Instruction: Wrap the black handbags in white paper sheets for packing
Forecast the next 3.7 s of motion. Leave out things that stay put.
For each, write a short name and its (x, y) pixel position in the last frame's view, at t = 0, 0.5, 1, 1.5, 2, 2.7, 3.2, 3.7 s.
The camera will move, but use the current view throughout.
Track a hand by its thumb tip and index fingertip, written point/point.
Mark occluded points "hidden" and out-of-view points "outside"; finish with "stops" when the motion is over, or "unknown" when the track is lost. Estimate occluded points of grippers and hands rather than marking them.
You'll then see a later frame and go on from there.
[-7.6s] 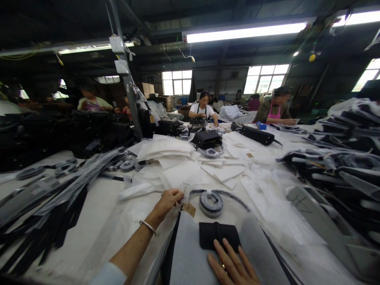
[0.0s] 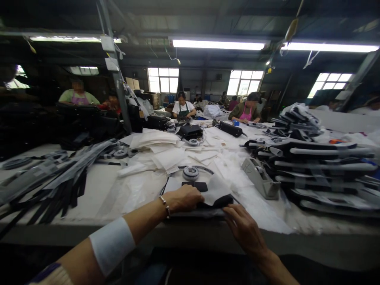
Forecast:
black handbag with white paper cover: (196, 196) (194, 195) (187, 192) stops
white foam padding roll: (208, 207) (177, 212) stops
left hand: (194, 204)/(200, 206) (199, 215)/(205, 206) (185, 206)/(196, 199) (186, 210)/(196, 202) (195, 213)/(198, 202) (195, 212)/(205, 207) (203, 210)/(206, 206) (200, 209)/(207, 201)
right hand: (226, 214)/(221, 210) (222, 214)/(215, 206) (207, 205)/(199, 199) (208, 205)/(200, 201) (211, 205)/(201, 199) (224, 228)/(218, 229) (217, 211)/(209, 207) (226, 203)/(220, 208)

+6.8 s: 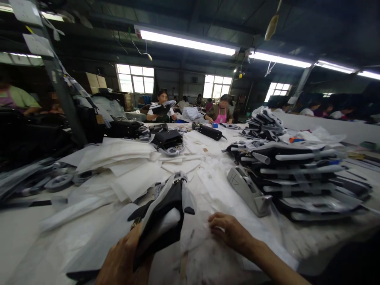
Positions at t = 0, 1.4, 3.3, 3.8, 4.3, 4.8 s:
black handbag with white paper cover: (148, 226) (145, 231) (166, 232) (159, 222) (168, 233) (161, 233)
white foam padding roll: (160, 228) (159, 235) (137, 267) (130, 257) (125, 259) (125, 259)
translucent white paper strip: (199, 241) (188, 262) hidden (212, 214) (202, 205) (194, 197)
left hand: (140, 244)/(142, 225) (150, 239)/(153, 222) (180, 258)/(191, 241) (165, 234)/(176, 218) (182, 262)/(191, 253) (172, 265)/(180, 257)
right hand: (210, 231)/(209, 235) outside unknown

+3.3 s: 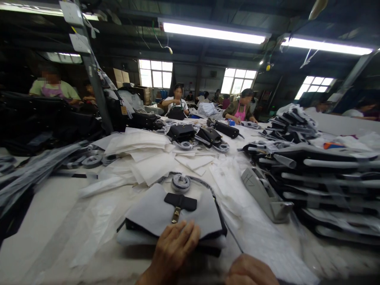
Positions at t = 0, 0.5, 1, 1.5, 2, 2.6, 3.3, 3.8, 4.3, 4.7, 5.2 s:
black handbag with white paper cover: (177, 215) (171, 206) (178, 217) (172, 216) (172, 219) (171, 217) (174, 216) (176, 214) (179, 214) (181, 216) (183, 221)
white foam padding roll: (151, 239) (145, 229) (145, 234) stops
translucent white paper strip: hidden (223, 209) (213, 199) (204, 190) (200, 190) (198, 204) (199, 222) (202, 217) (205, 217) (209, 221) (208, 232)
left hand: (189, 241)/(200, 229) (176, 216)/(188, 205) (191, 245)/(200, 239) (181, 245)/(188, 240) (182, 246)/(189, 242) (184, 246)/(192, 239) (191, 245)/(198, 229) (184, 239)/(200, 230) (186, 240)/(201, 230) (193, 252)/(207, 243) (202, 270)/(211, 261)

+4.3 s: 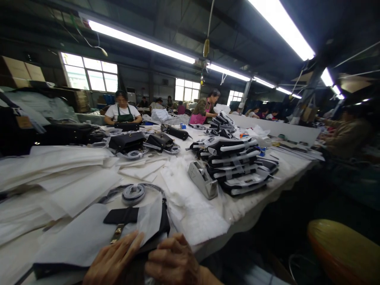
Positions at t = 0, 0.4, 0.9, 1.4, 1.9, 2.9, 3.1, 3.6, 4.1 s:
black handbag with white paper cover: (116, 234) (118, 235) (120, 240) (119, 240) (117, 241) (122, 239) (121, 238) stops
translucent white paper strip: (148, 223) (150, 225) (148, 236) (144, 233) (142, 235) (147, 234) (146, 231) (152, 221) (151, 220)
left hand: (126, 259)/(143, 238) (132, 266)/(149, 248) (140, 278)/(149, 263) outside/(148, 262) (135, 273)/(145, 267) outside/(144, 272) (143, 258)/(141, 269) (137, 250)/(143, 242) (139, 263)/(149, 251)
right hand: (148, 281)/(145, 273) (146, 271)/(144, 271) (156, 284)/outside (139, 284)/outside (141, 248)/(134, 254) (151, 274)/(142, 281) (152, 254)/(144, 262) (149, 236)/(149, 244) (151, 235)/(152, 238)

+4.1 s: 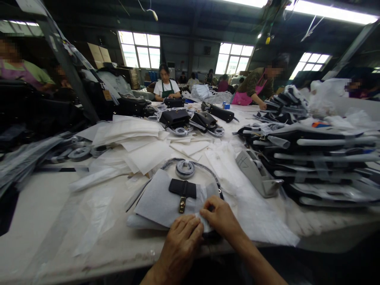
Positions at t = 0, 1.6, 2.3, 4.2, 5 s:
black handbag with white paper cover: (179, 202) (179, 203) (182, 204) (180, 192) (182, 193)
translucent white paper strip: (205, 198) (201, 206) (201, 195) (198, 205) (201, 192)
left hand: (200, 233)/(207, 226) (190, 234)/(208, 223) (199, 236)/(210, 222) unknown

